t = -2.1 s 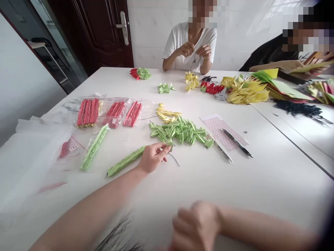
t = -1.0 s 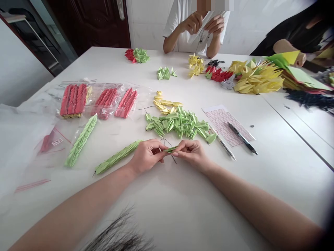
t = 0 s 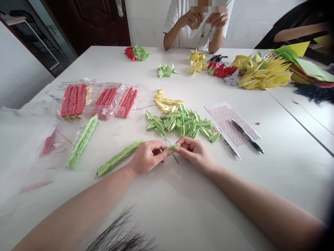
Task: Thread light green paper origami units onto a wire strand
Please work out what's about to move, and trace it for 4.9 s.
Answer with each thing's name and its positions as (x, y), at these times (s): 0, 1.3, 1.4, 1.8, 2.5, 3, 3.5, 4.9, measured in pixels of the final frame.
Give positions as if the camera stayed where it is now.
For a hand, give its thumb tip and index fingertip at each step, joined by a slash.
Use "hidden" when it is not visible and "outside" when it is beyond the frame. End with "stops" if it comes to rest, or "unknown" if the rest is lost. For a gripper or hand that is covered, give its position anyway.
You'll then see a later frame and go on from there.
left hand: (173, 152)/(168, 156) (170, 150)/(169, 154) (170, 150)/(168, 154) (170, 149)/(166, 154) (171, 148)/(165, 151) (171, 147)/(164, 154) (170, 148)/(167, 145) (172, 149)/(168, 151)
right hand: (174, 146)/(177, 151) (172, 147)/(174, 153) (173, 147)/(175, 153) (172, 146)/(175, 153) (169, 149)/(180, 154) (172, 149)/(180, 152) (174, 145)/(175, 144) (172, 145)/(176, 148)

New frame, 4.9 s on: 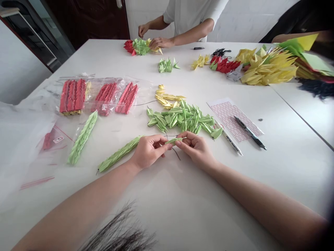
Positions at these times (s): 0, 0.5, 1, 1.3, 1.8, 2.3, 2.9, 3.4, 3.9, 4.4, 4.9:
light green folded paper unit: (174, 141) (172, 147) (171, 147) (172, 148) (173, 150) (173, 151) (171, 151) (163, 134) (167, 143) (167, 141) (167, 133)
thin dark wire thread with needle: (175, 152) (176, 152) (177, 153) (177, 154) (178, 155) (178, 156) (177, 155) (175, 151) (175, 152) (176, 153) (188, 148)
left hand: (174, 145)/(170, 147) (171, 144)/(176, 142) (170, 143)/(172, 144) (170, 144)/(173, 144) (169, 146)/(173, 145) (168, 147)/(171, 149) (170, 145)/(168, 149) (163, 135)/(162, 133) (168, 146)/(172, 144) (168, 141)/(170, 141) (167, 135)/(165, 137)
right hand: (175, 140)/(178, 144) (173, 143)/(175, 149) (173, 142)/(177, 149) (174, 141)/(179, 149) (173, 142)/(179, 150) (173, 143)/(178, 151) (173, 144)/(176, 152) (181, 138)/(175, 139) (180, 143)/(175, 135) (183, 145)/(178, 146) (200, 129)/(200, 130)

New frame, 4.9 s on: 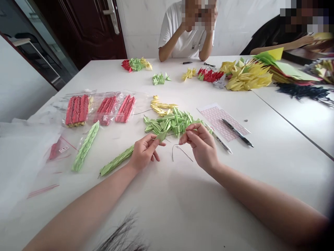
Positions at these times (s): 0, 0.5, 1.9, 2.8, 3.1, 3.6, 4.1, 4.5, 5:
light green folded paper unit: (162, 137) (163, 138) (171, 129) (171, 135) (169, 136) (172, 140) (171, 137) (169, 136) (171, 144)
strand of stacked light green origami units: (118, 160) (124, 154) (145, 144) (148, 144) (150, 144) (154, 148) (151, 145) (152, 146) (155, 150)
left hand: (161, 138)/(161, 141) (159, 140)/(162, 143) (161, 150)/(149, 145) (159, 142)/(154, 144) (160, 144)/(157, 143) (162, 148)/(158, 147) (163, 146)/(155, 145) (166, 147)/(155, 149) (164, 152)/(155, 154)
right hand: (188, 131)/(188, 131) (207, 134)/(204, 132) (174, 123)/(177, 126) (171, 133)/(179, 132) (170, 134)/(177, 133) (170, 137)/(179, 135) (171, 135)/(180, 135) (169, 133)/(179, 134) (169, 141)/(181, 140)

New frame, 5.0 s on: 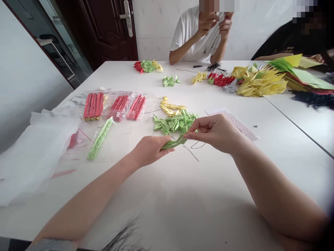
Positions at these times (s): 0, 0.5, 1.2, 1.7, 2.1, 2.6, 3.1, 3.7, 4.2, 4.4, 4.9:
light green folded paper unit: (181, 140) (178, 140) (176, 134) hidden hidden hidden hidden hidden hidden hidden hidden
strand of stacked light green origami units: (163, 146) (164, 146) (162, 157) (164, 153) (160, 165) (159, 167) (157, 165) (151, 150) stops
thin dark wire thread with needle: (192, 147) (190, 147) (189, 148) (189, 147) (187, 150) (186, 144) (183, 144) (176, 140) stops
left hand: (173, 149)/(164, 149) (173, 150)/(164, 150) (185, 150)/(172, 151) (184, 147)/(173, 149) (175, 135)/(177, 149) (175, 136)/(173, 152) (173, 137)/(170, 152) (147, 122)/(152, 129) stops
right hand: (180, 137)/(191, 138) (177, 137)/(188, 139) (177, 127)/(189, 135) (175, 130)/(186, 135) (170, 141)/(178, 144) (180, 131)/(182, 136) (178, 128)/(179, 132) (154, 166)/(155, 156) (156, 168)/(155, 159) (156, 167)/(156, 164) (156, 166)/(153, 159)

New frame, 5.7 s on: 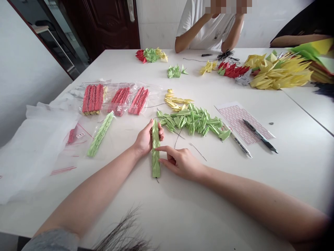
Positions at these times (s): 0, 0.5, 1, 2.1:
left hand: (153, 119)/(159, 127) (154, 119)/(160, 126) (155, 118)/(161, 127) (162, 120)/(166, 131)
right hand: (161, 160)/(156, 150) (161, 166)/(158, 166) (163, 160)/(156, 158) (165, 153)/(158, 140)

